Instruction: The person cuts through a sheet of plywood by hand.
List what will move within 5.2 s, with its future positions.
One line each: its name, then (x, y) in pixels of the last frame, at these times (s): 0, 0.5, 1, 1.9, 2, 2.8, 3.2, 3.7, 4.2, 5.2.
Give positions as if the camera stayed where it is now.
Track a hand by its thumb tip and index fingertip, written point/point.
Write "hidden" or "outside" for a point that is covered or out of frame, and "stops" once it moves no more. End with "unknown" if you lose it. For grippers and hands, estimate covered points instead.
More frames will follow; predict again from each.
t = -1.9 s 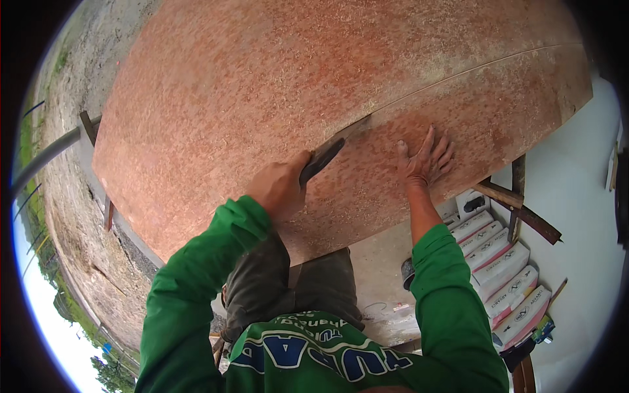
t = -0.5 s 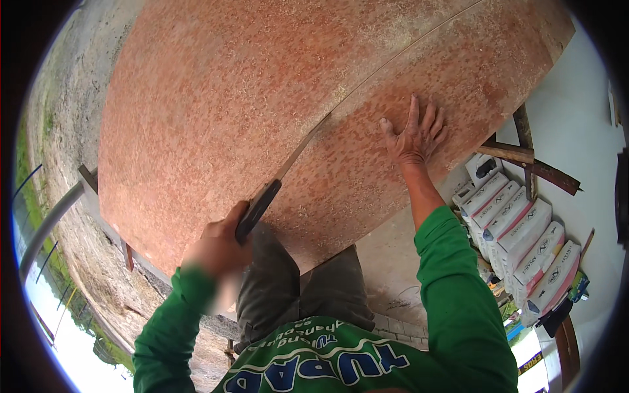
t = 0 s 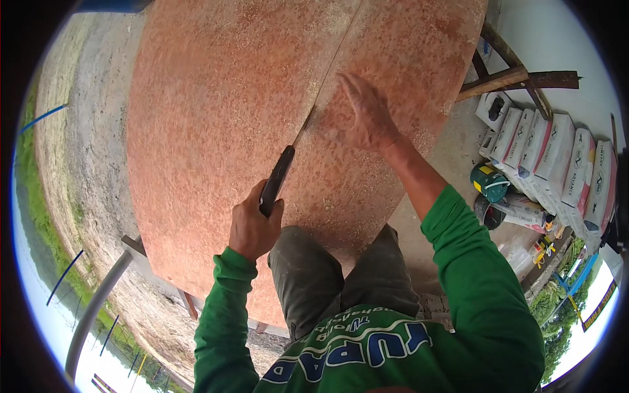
handsaw with black handle: (283, 163) (288, 158) (251, 260) (273, 240) (261, 267) (282, 217) (256, 288) (259, 231) (268, 178) (275, 195)
left hand: (278, 200)/(270, 179) (285, 183)/(279, 163) (261, 256)/(256, 231) (275, 245)/(273, 228) (270, 260)/(267, 242) (278, 230)/(272, 207) (264, 282)/(255, 261) (270, 237)/(261, 212) (274, 194)/(269, 176) (272, 215)/(268, 198)
right hand: (324, 139)/(328, 81) (288, 170)/(287, 152) (254, 235)/(255, 228) (270, 223)/(271, 219) (264, 239)/(265, 236) (272, 214)/(274, 206) (257, 262)/(254, 257) (263, 218)/(261, 210) (273, 191)/(269, 178) (268, 201)/(268, 192)

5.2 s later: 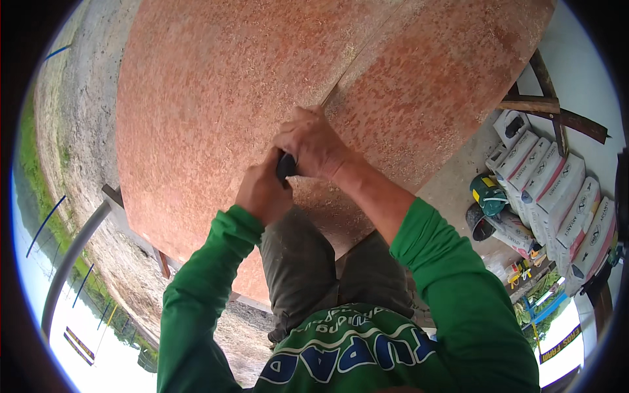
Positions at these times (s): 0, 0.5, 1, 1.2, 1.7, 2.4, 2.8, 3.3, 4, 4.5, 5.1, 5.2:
handsaw with black handle: (286, 164) (264, 231) (252, 273) (319, 137) (302, 166) (302, 146) (275, 205) (244, 269) (292, 153) (259, 202) (267, 185) (282, 155)
left hand: (279, 185)/(278, 165) (267, 231)/(263, 212) (262, 252)/(256, 229) (303, 166)/(302, 144) (288, 190)/(285, 169) (289, 178)/(289, 153) (268, 220)/(266, 195) (252, 262)/(247, 236) (279, 181)/(278, 158) (258, 218)/(258, 190) (264, 203)/(263, 181) (277, 174)/(273, 154)
right hand: (277, 168)/(280, 159) (263, 214)/(261, 206) (255, 237)/(254, 230) (301, 145)/(299, 132) (286, 176)/(285, 164) (287, 164)/(289, 152) (268, 206)/(268, 193) (249, 236)/(251, 230) (280, 170)/(280, 154) (257, 200)/(258, 191) (261, 189)/(260, 177) (274, 168)/(272, 152)

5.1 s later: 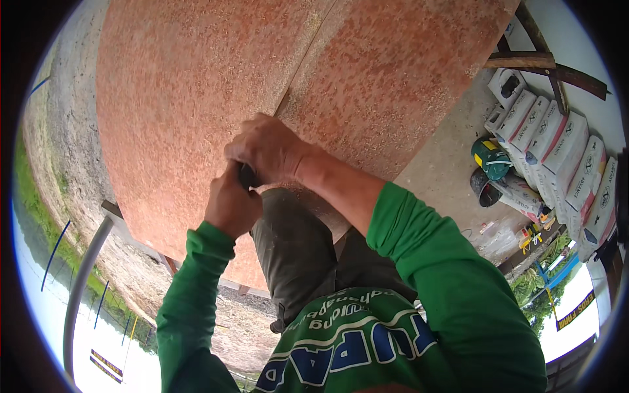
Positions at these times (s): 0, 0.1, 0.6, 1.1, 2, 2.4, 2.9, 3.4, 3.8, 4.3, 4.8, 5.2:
handsaw with black handle: (247, 175) (257, 141) (262, 136) (240, 200) (224, 278) (256, 157) (264, 155) (258, 169) (277, 133) (274, 134) (266, 123) (265, 127)
left hand: (246, 194)/(243, 172) (255, 162)/(249, 142) (259, 164)/(251, 139) (241, 212)/(235, 186) (239, 274)/(225, 249) (257, 181)/(250, 153) (259, 175)/(251, 149) (253, 192)/(248, 165) (272, 167)/(262, 149) (271, 167)/(261, 153) (264, 154)/(252, 143) (265, 155)/(251, 144)
right hand: (242, 181)/(238, 168) (252, 157)/(247, 141) (254, 159)/(250, 142) (236, 200)/(234, 189) (226, 252)/(224, 245) (256, 172)/(250, 159) (259, 165)/(252, 149) (254, 180)/(247, 166) (343, 142)/(352, 106) (344, 146)/(347, 110) (340, 133)/(340, 98) (342, 133)/(341, 99)

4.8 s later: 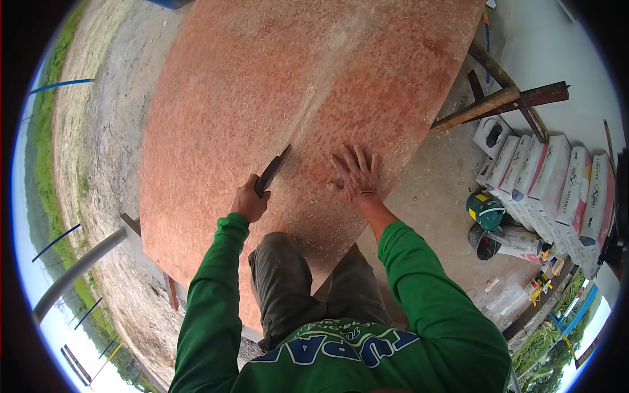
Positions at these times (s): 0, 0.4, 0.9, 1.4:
handsaw with black handle: (272, 167) (271, 169) (271, 169) (234, 231)
left hand: (268, 191)/(260, 182) (269, 192)/(259, 182) (270, 195)/(262, 183) (233, 267)/(223, 243)
right hand: (332, 182)/(333, 153) (333, 181)/(333, 153) (336, 179)/(337, 149) (286, 220)/(282, 175)

